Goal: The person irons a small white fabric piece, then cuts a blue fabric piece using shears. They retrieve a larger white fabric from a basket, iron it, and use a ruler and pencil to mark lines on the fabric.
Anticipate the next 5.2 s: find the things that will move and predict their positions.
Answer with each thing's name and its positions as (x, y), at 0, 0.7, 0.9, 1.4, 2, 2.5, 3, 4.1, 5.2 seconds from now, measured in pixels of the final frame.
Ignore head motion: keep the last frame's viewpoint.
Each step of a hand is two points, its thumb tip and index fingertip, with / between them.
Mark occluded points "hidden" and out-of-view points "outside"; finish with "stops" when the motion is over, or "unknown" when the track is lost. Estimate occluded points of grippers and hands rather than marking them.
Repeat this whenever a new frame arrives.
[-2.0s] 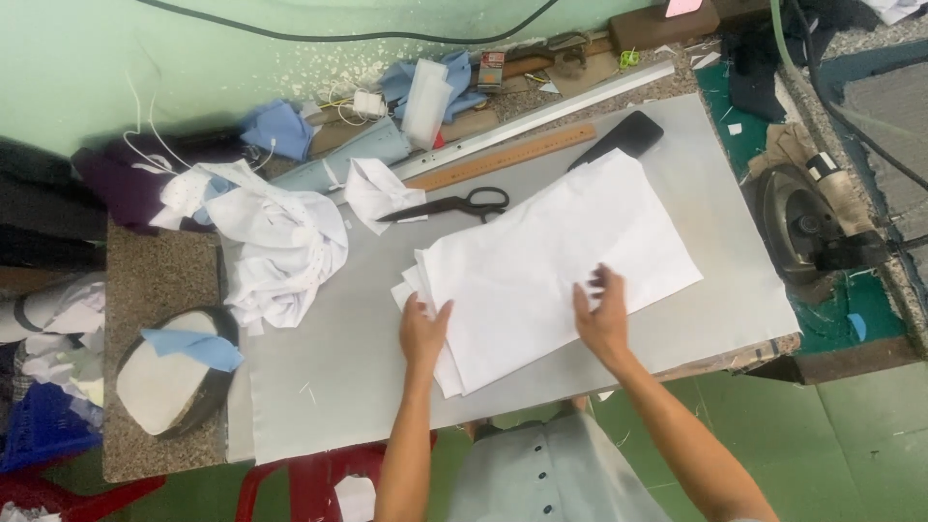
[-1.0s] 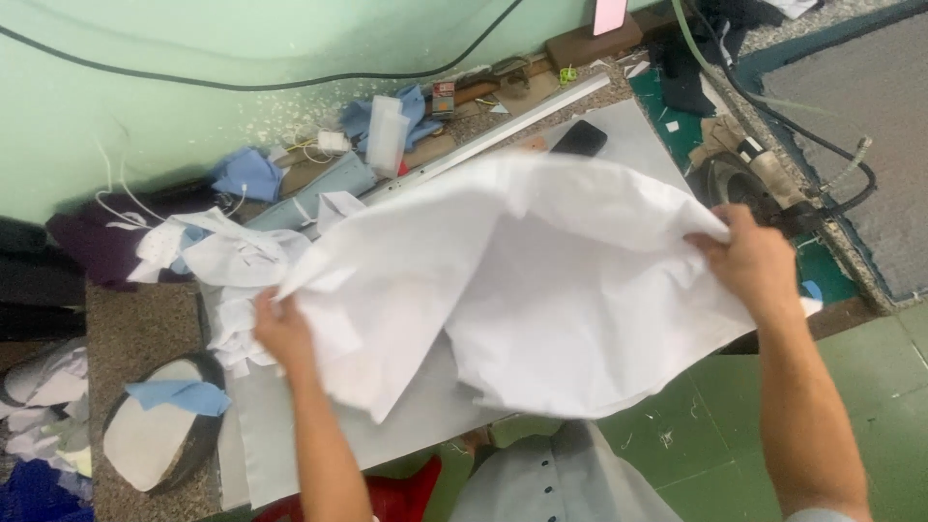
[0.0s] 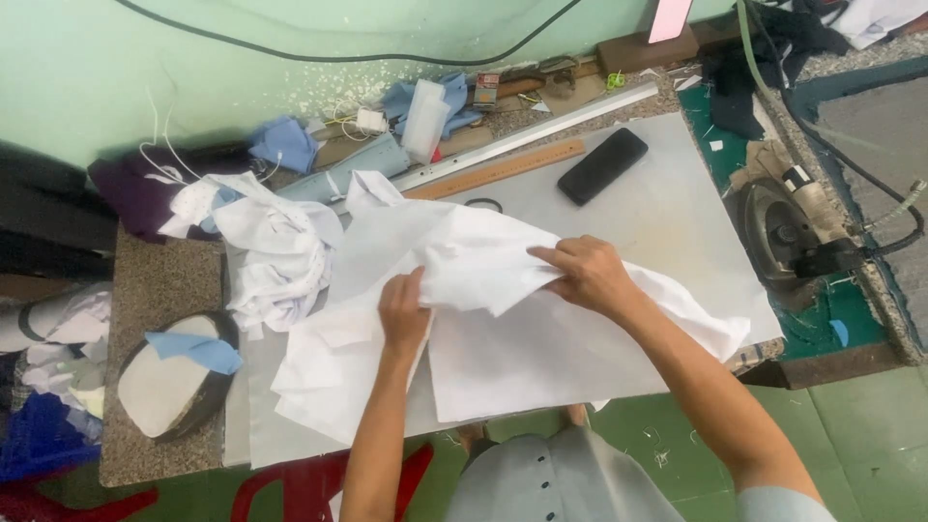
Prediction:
large white fabric: (486, 304) (488, 173) (435, 259) (427, 298) (473, 322) (493, 341) (489, 341) (410, 187) (344, 210)
left hand: (421, 282)/(423, 270) (280, 290)/(280, 300) (379, 377)/(376, 342) (482, 368)/(472, 334) (459, 358)/(451, 361) (469, 393)/(475, 397) (446, 281)/(446, 269) (263, 359)/(268, 335) (98, 210)/(118, 229)
right hand: (540, 278)/(530, 253) (594, 265)/(555, 228) (590, 284)/(578, 244) (618, 304)/(643, 302) (696, 324)/(708, 317) (501, 297)/(505, 256) (495, 245)/(508, 191) (603, 226)/(582, 215) (573, 112)/(574, 113)

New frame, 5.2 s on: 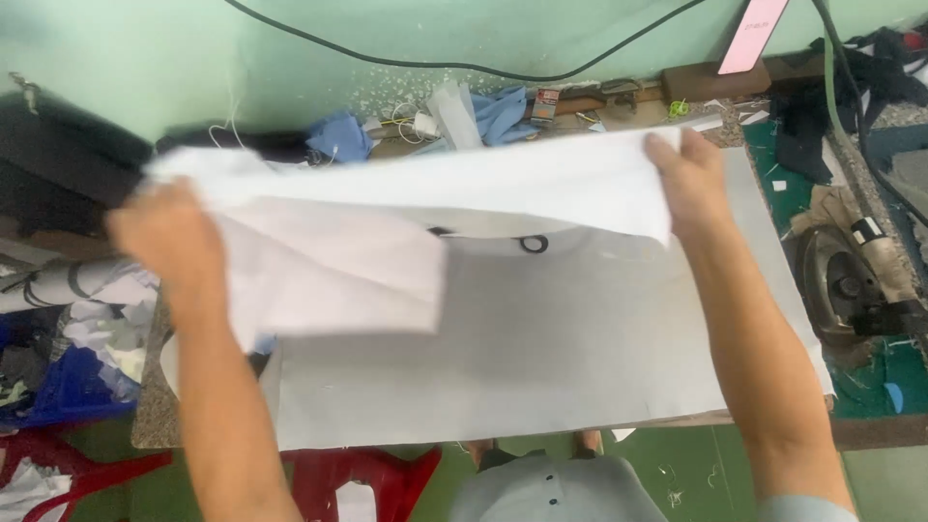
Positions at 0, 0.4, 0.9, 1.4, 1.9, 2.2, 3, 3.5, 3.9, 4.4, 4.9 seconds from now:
large white fabric: (399, 210) (381, 186) (427, 298) (423, 301) (431, 315) (413, 320) (386, 329) (448, 293) stops
steam iron: (844, 283) (844, 283) (844, 283) (844, 283) (844, 283) (844, 283) (844, 283) (844, 283) (844, 283) (848, 280) (862, 285)
left hand: (169, 187)/(185, 207) (254, 317)/(257, 330) (456, 368)/(446, 337) (382, 340)/(356, 327) (422, 321)/(382, 303) (507, 298)/(480, 277) (506, 305)/(475, 279) (506, 300)/(479, 278) (502, 302)/(475, 277) (831, 383)/(799, 339) (598, 369)/(587, 343)
right hand: (650, 138)/(649, 139) (624, 201)/(627, 179) (646, 290)/(665, 264) (539, 335)/(538, 310) (594, 300)/(595, 286) (588, 297)/(588, 296) (537, 327)/(550, 310) (664, 251)/(678, 232) (704, 321)/(711, 305) (879, 306)/(881, 287) (849, 272)/(861, 246)

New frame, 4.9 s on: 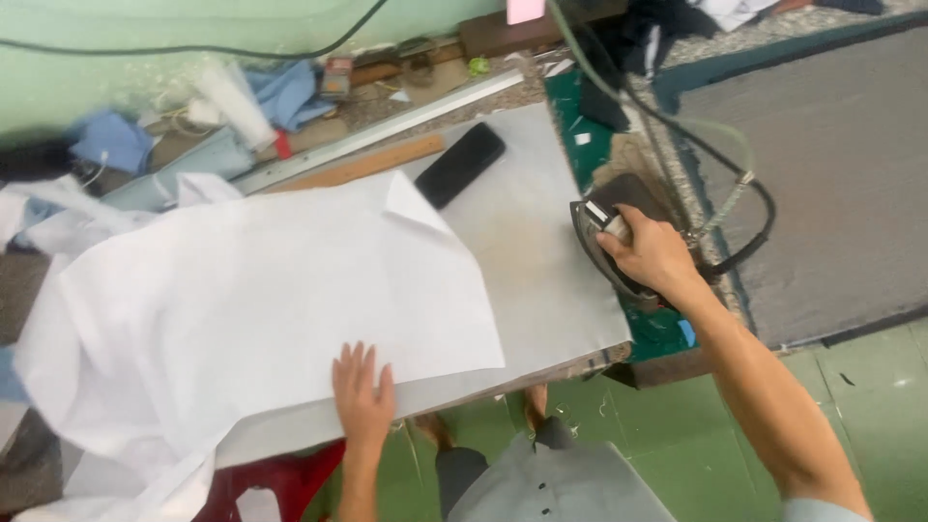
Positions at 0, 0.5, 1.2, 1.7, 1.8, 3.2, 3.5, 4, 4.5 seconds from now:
large white fabric: (246, 312) (246, 312) (246, 312) (246, 312) (246, 312) (284, 312) (274, 318) (288, 320) (288, 320)
steam iron: (621, 246) (305, 352) (381, 353) (538, 312) (565, 294) hidden hidden (649, 219) (649, 219)
left hand: (388, 370)/(373, 345) (266, 428)/(260, 411) (332, 339)/(309, 314) (357, 335)/(331, 306) (393, 327)/(371, 295) (240, 496)/(236, 505) (336, 516)/(330, 514) (202, 389)/(170, 379) (188, 398)/(140, 392)
right hand: (600, 238)/(618, 207) (260, 355)/(292, 339) (340, 344)/(374, 345) (518, 293)/(543, 296) (548, 270)/(576, 275) (178, 440)/(168, 411) (174, 416)/(152, 394) (417, 283)/(431, 254) (406, 306)/(413, 278)

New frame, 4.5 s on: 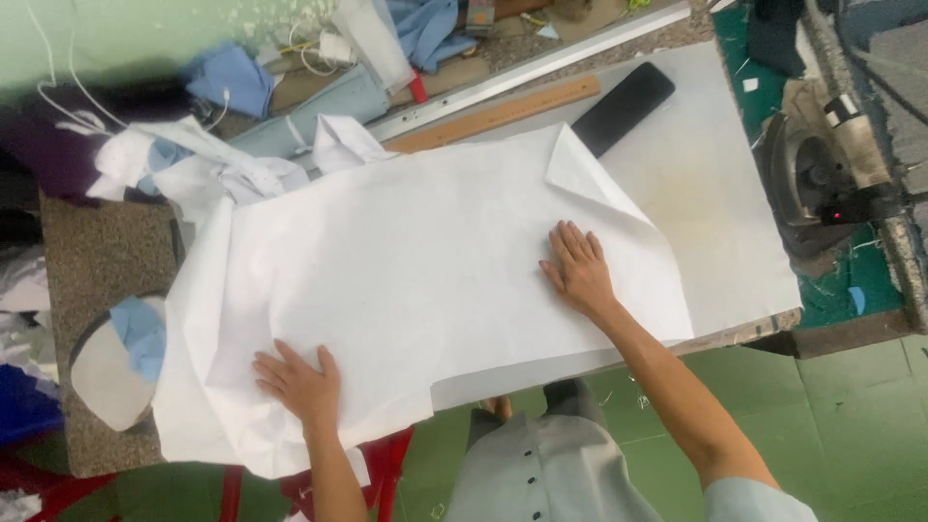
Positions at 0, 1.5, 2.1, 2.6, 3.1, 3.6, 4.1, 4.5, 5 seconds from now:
steam iron: (819, 171) (788, 174) (801, 180) (464, 300) (371, 310) (516, 233) (636, 188) (643, 179) (519, 293)
left hand: (322, 350)/(275, 343) (681, 299)/(657, 258) (515, 318)/(477, 293) (406, 365)/(368, 348) (336, 365)/(300, 345) (437, 262)/(405, 238) (436, 260)/(403, 238) (435, 259)/(402, 237) (391, 334)/(358, 313)
right hand: (543, 262)/(549, 232) (805, 210)/(860, 169) (803, 138)/(829, 136) (424, 316)/(454, 300) (324, 324)/(345, 318) (492, 208)/(514, 214) (640, 145)/(662, 159) (644, 130)/(668, 143) (485, 287)/(515, 277)

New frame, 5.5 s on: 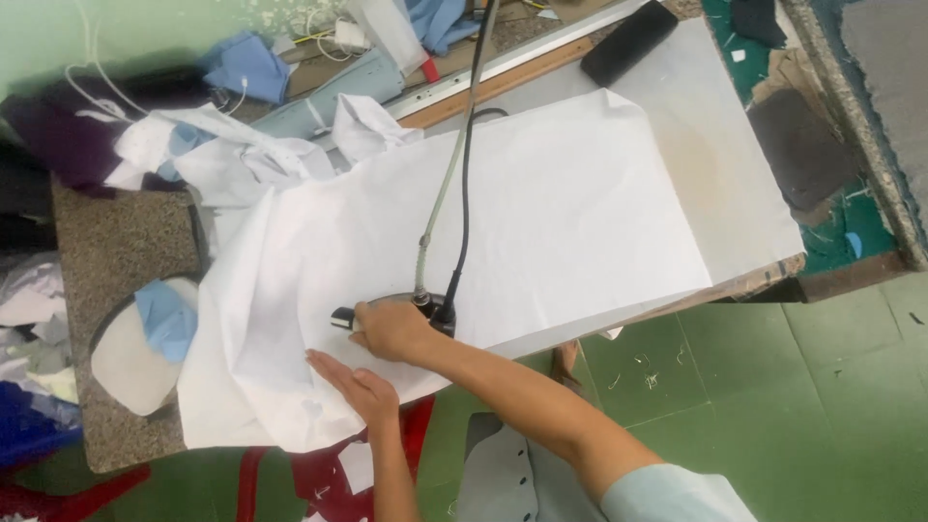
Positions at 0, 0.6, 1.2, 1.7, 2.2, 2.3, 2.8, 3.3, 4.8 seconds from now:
steam iron: (392, 319) (568, 269) (619, 260) (424, 278) (631, 220) (676, 215) (836, 121) (824, 108) (756, 94)
bunch of white and blue fabric pieces: (410, 26) (410, 26) (410, 26) (410, 26) (410, 26) (410, 26) (410, 26) (410, 26) (370, 27)
left hand: (351, 371)/(316, 357) (439, 299)/(399, 281) (426, 302)/(389, 289) (396, 315)/(360, 302) (394, 313)/(357, 300) (394, 313)/(356, 301) (686, 211)/(652, 182) (703, 193)/(667, 167) (446, 192)/(419, 175)
right hand: (351, 335)/(369, 329) (531, 261)/(556, 265) (597, 247)/(618, 248) (386, 294)/(408, 282) (605, 188)/(628, 204) (653, 184)/(675, 201) (820, 89)/(833, 102) (817, 146)/(833, 106) (403, 27)/(396, 29)

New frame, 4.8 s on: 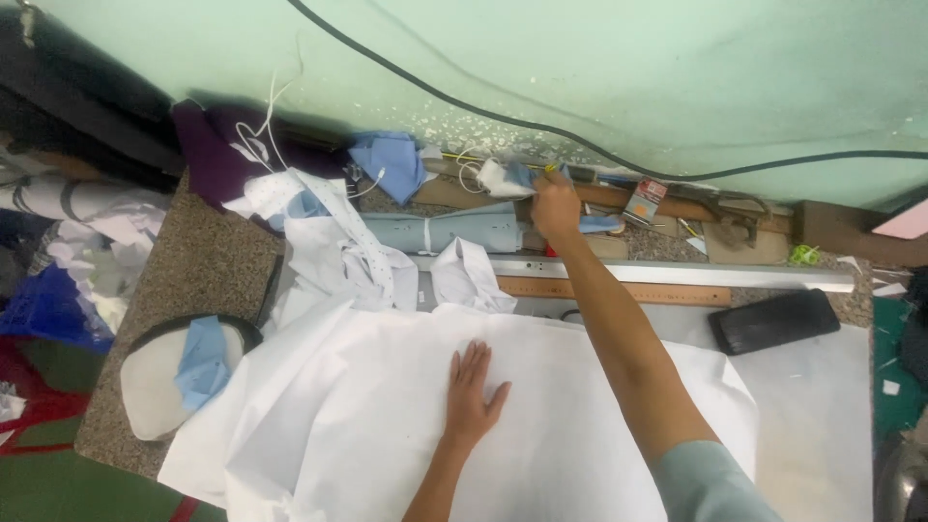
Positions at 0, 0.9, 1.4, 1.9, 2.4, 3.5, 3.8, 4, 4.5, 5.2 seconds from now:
bunch of white and blue fabric pieces: (515, 180) (419, 326) (394, 271) (415, 306) (408, 320) (483, 300) (492, 311) (492, 306) (507, 273) (624, 253)
yellow pencil: (461, 157) (457, 158) (459, 159) (453, 172) (513, 313) (533, 182) (529, 179) (521, 182) (585, 216) (682, 333)
long translucent ruler: (609, 180) (609, 180) (609, 180) (609, 180) (609, 180) (603, 199) (600, 194) (593, 194) (595, 207) (630, 276)
left hand: (507, 382)/(490, 350) (409, 299)/(407, 300) (393, 266)/(383, 264) (411, 303)/(401, 283) (406, 322)/(404, 312) (478, 293)/(474, 284) (494, 306)/(486, 297) (498, 305)/(487, 295) (522, 260)/(504, 257) (547, 223)/(553, 202)
right hand: (545, 193)/(538, 191) (458, 184)/(455, 167) (463, 175)/(470, 166) (463, 173)/(469, 172) (524, 317)/(519, 310) (552, 202)/(554, 195) (539, 207)/(544, 190) (538, 208)/(542, 197) (600, 226)/(602, 209) (662, 339)/(664, 333)

